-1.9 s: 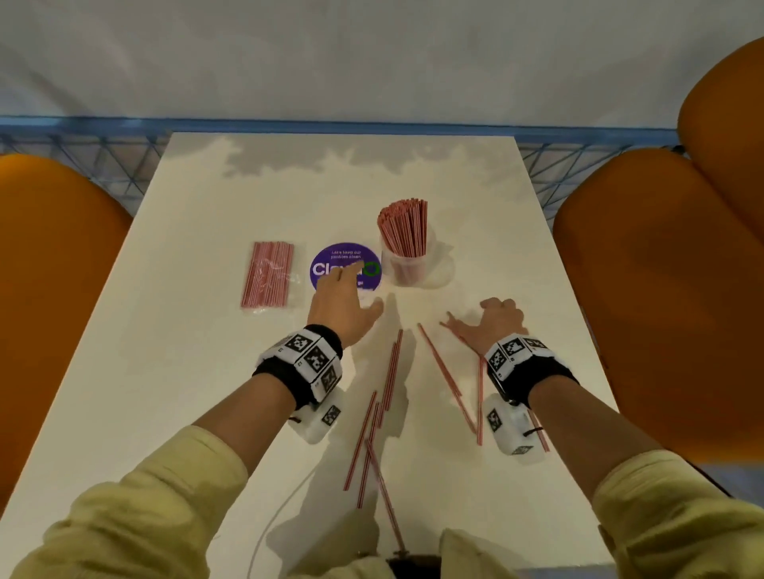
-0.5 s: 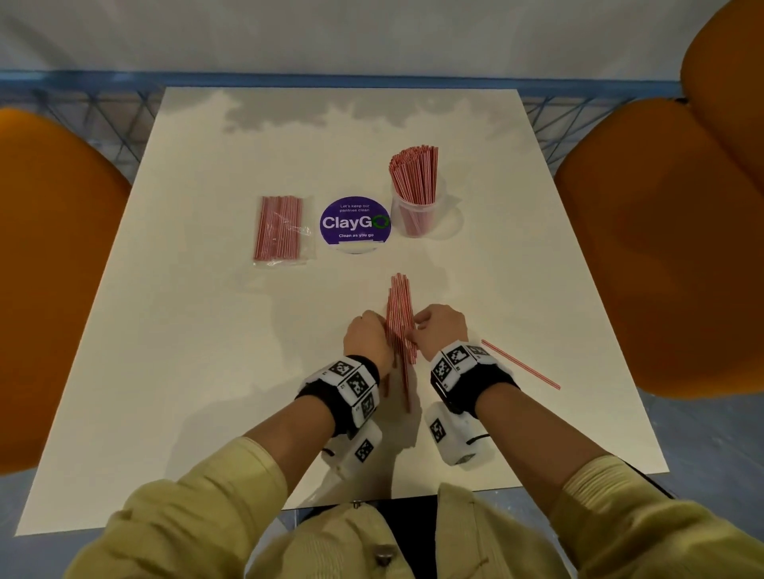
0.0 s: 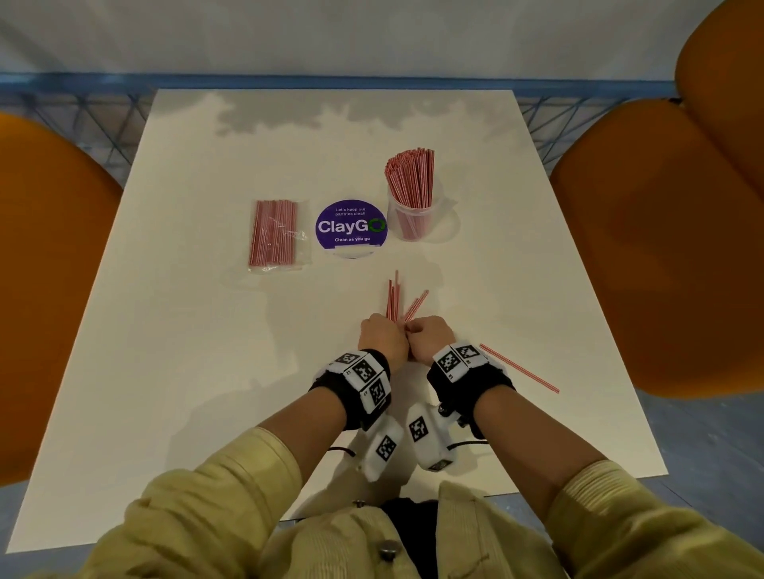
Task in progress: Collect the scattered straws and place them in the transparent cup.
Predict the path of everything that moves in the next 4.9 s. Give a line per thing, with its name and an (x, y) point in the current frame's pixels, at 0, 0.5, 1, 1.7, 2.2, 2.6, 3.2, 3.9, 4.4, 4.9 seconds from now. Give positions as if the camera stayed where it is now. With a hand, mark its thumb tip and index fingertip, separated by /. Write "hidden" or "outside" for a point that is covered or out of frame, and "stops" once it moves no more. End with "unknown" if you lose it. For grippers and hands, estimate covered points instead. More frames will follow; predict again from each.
small bunch of red straws: (395, 313) (391, 317) (401, 320) (393, 310) (363, 296) (344, 305) (347, 300) (318, 263) (326, 254) (340, 227)
single red straw: (519, 368) hidden hidden hidden (398, 333) (396, 342) hidden hidden hidden hidden
left hand: (394, 324)/(385, 329) (383, 319)/(377, 314) (390, 329)/(383, 324) (396, 305)/(393, 317) (372, 292)/(377, 298) (349, 293)/(358, 287) (352, 261)/(369, 283) (319, 244)/(333, 251) (314, 220)/(293, 200) (338, 215)/(319, 180)
right hand: (405, 331)/(397, 345) (449, 332)/(462, 317) (476, 349)/(479, 346) (412, 311)/(418, 290) (405, 301)/(394, 294) (406, 336)/(405, 327) (359, 286)/(358, 281) (348, 297)/(345, 292) (350, 283)/(348, 297) (356, 263)/(355, 283)

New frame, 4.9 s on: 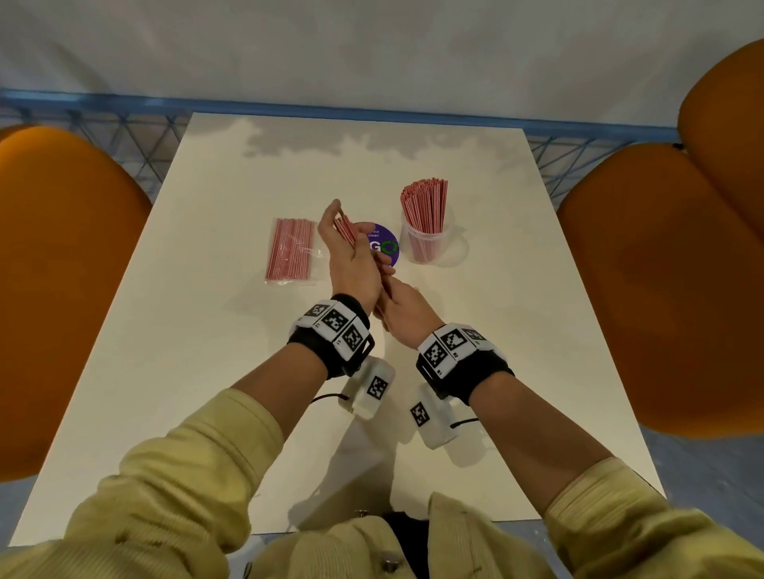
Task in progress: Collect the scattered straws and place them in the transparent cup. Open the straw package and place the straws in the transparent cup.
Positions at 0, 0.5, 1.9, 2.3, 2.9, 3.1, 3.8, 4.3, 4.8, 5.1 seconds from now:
small bunch of red straws: (358, 247) (407, 234) hidden hidden hidden hidden hidden hidden hidden hidden
clear plastic straw bag: (292, 249) (292, 249) (295, 248) (298, 259) (316, 248) (343, 233) (368, 209) (377, 235) (371, 245) (363, 240)
thick bundle of red straws: (291, 249) (291, 249) (293, 248) (298, 258) (313, 243) (338, 230) (342, 225) (322, 235) (316, 234) (324, 225)
left hand: (356, 236)/(340, 202) (401, 202)/(400, 202) (295, 242)/(259, 219) (296, 277)/(284, 274) (326, 264)/(331, 256) (345, 266)/(347, 240) (320, 236)/(328, 233) (278, 210)/(293, 225) (277, 195)/(291, 213) (283, 170)/(298, 188)
right hand: (370, 281)/(368, 300) (404, 246)/(403, 264) (343, 245)/(346, 234) (310, 279)/(324, 264) (344, 266)/(328, 257) (346, 251)/(347, 241) (442, 221)/(445, 213) (478, 232)/(481, 225) (459, 261)/(455, 248) (434, 255)/(426, 263)

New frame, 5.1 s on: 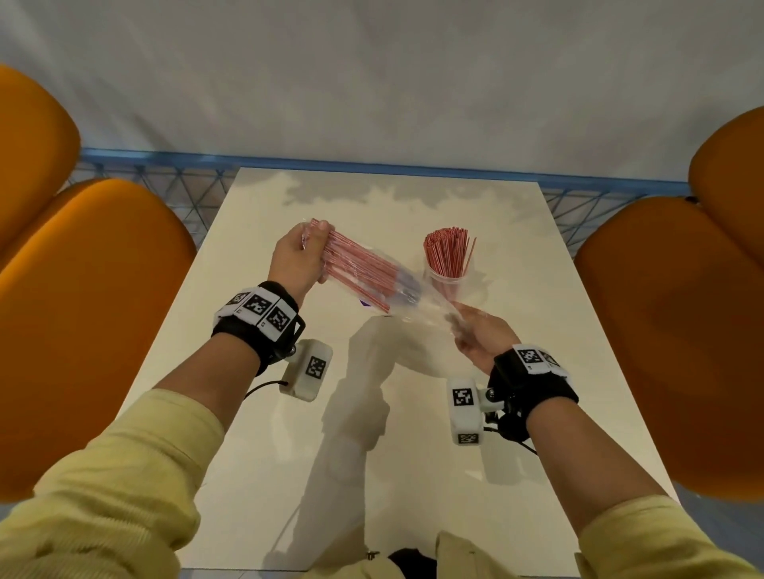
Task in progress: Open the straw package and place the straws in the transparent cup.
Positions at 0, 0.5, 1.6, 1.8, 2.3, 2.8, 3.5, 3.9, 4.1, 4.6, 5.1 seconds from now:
clear plastic straw bag: (389, 282) (412, 276) (416, 232) (420, 243) (418, 234) (397, 223) (366, 221) (364, 235) (371, 235) (370, 223) (362, 211)
thick bundle of red straws: (356, 267) (408, 276) (441, 287) (436, 291) (439, 292) (433, 297) (411, 295) (408, 290) (408, 286) (409, 279) (415, 282)
left hand: (324, 220)/(336, 236) (389, 178)/(396, 193) (428, 193)/(400, 182) (401, 186)/(420, 191) (432, 188)/(419, 175) (426, 211)/(433, 224) (391, 206)/(388, 234) (374, 216)/(397, 235) (380, 222)/(401, 242) (392, 193)/(385, 199) (374, 185)/(380, 195)
right hand: (456, 297)/(448, 304) (465, 320)/(459, 319) (458, 309)/(461, 298) (459, 303)/(453, 305) (449, 293)/(441, 311) (436, 298)/(430, 304) (408, 305)/(395, 307) (384, 310)/(388, 305) (388, 304)/(391, 309) (397, 301)/(397, 299) (403, 301)/(402, 305)

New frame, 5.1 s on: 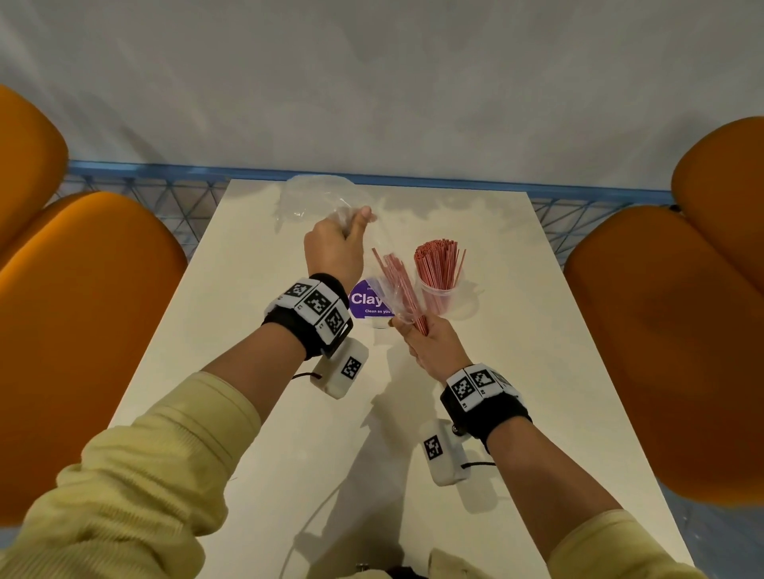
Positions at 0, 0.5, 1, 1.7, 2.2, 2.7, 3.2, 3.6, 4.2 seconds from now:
clear plastic straw bag: (352, 227) (359, 249) (364, 248) (398, 402) (391, 424) stops
thick bundle of red straws: (405, 296) (408, 301) (412, 308) (472, 320) (446, 326) (421, 294) (431, 253) hidden hidden
left hand: (363, 202)/(370, 211) (377, 227)/(374, 235) (380, 225)/(381, 245) (415, 394)/(390, 361) (394, 333)/(367, 320) (425, 263)/(417, 262) (423, 207)/(415, 207) (443, 241)/(442, 227) (456, 260)/(451, 234)
right hand: (393, 315)/(392, 320) (394, 322)/(395, 328) (403, 324)/(406, 341) (457, 331)/(451, 344) (430, 340)/(436, 355) (409, 315)/(414, 313) (456, 273)/(479, 261) (445, 285)/(460, 254) (444, 283)/(451, 259)

